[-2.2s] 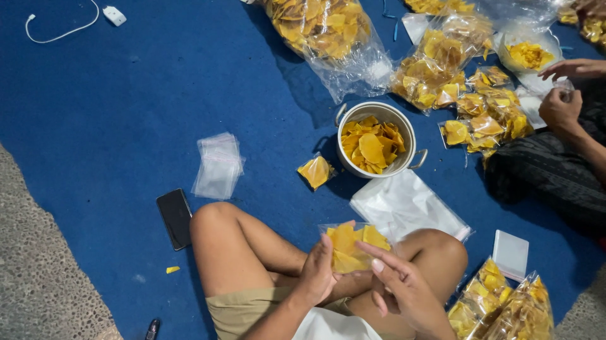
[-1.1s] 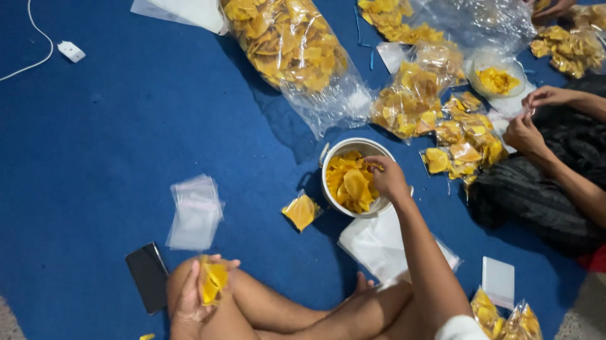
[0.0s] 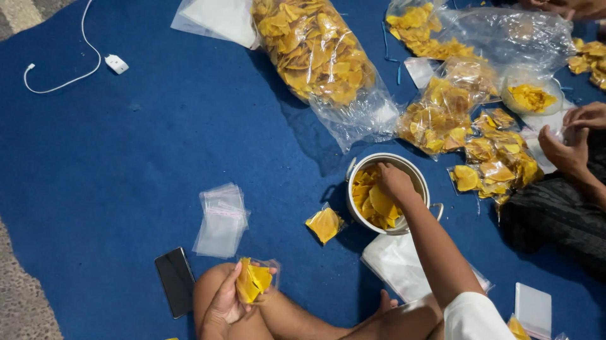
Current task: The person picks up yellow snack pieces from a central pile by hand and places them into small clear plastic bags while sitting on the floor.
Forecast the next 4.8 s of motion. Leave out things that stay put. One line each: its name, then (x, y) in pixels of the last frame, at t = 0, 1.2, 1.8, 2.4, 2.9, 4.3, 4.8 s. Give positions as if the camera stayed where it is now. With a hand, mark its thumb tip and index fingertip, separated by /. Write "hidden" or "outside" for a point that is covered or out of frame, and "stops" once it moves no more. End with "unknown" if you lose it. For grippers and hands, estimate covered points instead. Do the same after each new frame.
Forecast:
small clear plastic bag of yellow chips: (256, 280) (266, 276) (267, 268) (361, 306) (381, 327) (240, 309) (259, 293)
small yellow chip: hidden hidden (426, 215) (418, 318) (402, 336) hidden hidden
left hand: (239, 262)/(261, 264) (247, 260)/(280, 266) (253, 256)/(276, 255) (345, 298)/(361, 284) (364, 309)/(380, 292) (232, 281)/(259, 293) (249, 270)/(270, 282)
right hand: (379, 174)/(379, 162) (406, 180)/(405, 175) (432, 213)/(428, 212) (425, 317)/(422, 307) outside/(399, 336) (398, 188)/(393, 182) (386, 187)/(387, 185)

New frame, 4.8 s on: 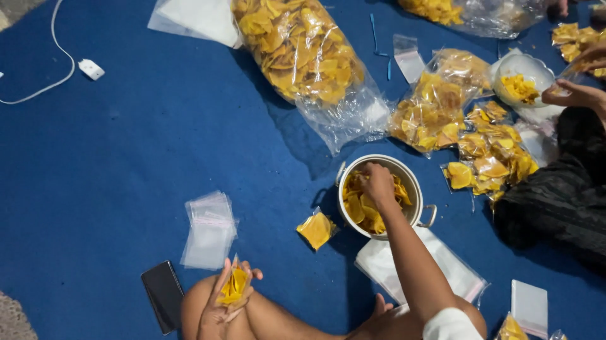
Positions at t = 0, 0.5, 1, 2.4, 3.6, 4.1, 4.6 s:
small clear plastic bag of yellow chips: (234, 284) (239, 277) (331, 302) outside outside outside outside
large oval yellow chip: hidden (389, 218) (430, 323) outside outside outside outside
left hand: (223, 262)/(245, 273) (221, 266)/(244, 264) (316, 310)/(331, 287) outside/(358, 329) outside/(373, 339) outside/(369, 327) outside/(361, 313)
right hand: (362, 175)/(363, 173) (409, 221)/(410, 214) outside/(465, 330) outside outside outside outside

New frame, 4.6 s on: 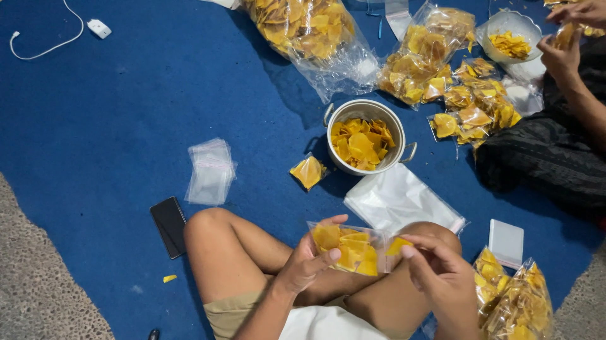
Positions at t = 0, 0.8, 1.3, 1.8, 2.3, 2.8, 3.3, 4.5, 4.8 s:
small clear plastic bag of yellow chips: (348, 249) (238, 246) (203, 235) (197, 230) (199, 229) (202, 230) (234, 228) (356, 286) (348, 275)
curved yellow chip: hidden hidden hidden hidden hidden hidden (416, 231) (377, 276) (375, 265)
left hand: (338, 251)/(346, 219) (218, 237)/(243, 216) (187, 222)/(218, 206) (184, 216)/(214, 203) (186, 215)/(217, 203) (187, 217)/(216, 203) (221, 228)/(233, 218) (345, 290)/(359, 263) (337, 281)/(349, 255)
right hand: (406, 250)/(403, 237) (409, 195)/(406, 192) (355, 164)/(357, 159) (368, 155)/(366, 155) (361, 176)/(350, 168) (364, 170)/(361, 169) (418, 242)/(415, 238) (386, 284)/(377, 266) (392, 274)/(385, 266)

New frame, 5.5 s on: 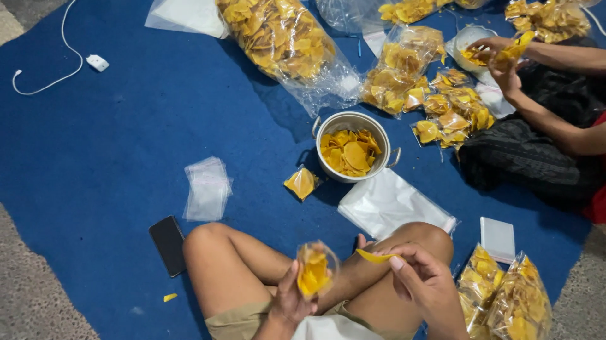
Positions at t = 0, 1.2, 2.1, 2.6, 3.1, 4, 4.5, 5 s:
small clear plastic bag of yellow chips: (315, 270) (345, 258) (315, 270) (315, 265) (319, 273) (179, 260) (174, 272) (188, 252)
left hand: (292, 260)/(318, 251) (341, 273)/(352, 240) (318, 280)/(319, 251) unknown
right hand: (395, 258)/(381, 255) (384, 261)/(390, 250) (339, 286)/(327, 279) (335, 271)/(334, 266) (344, 272)/(339, 269) (413, 227)/(422, 242) (396, 246)/(413, 257) unknown

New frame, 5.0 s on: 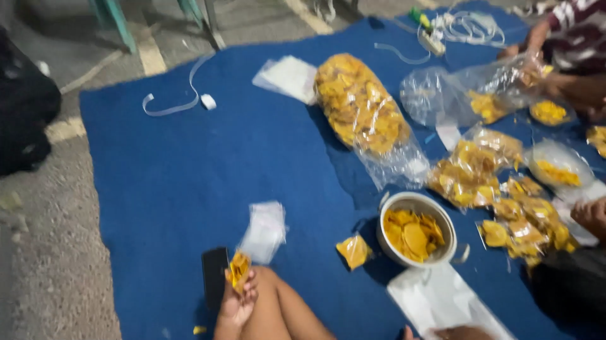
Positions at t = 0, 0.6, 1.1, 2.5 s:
small clear plastic bag of yellow chips: (239, 270) (325, 272) (348, 304) (345, 307)
left hand: (226, 275)/(248, 268) (316, 276)/(319, 265) (355, 321)/(348, 288) (348, 311)/(346, 295)

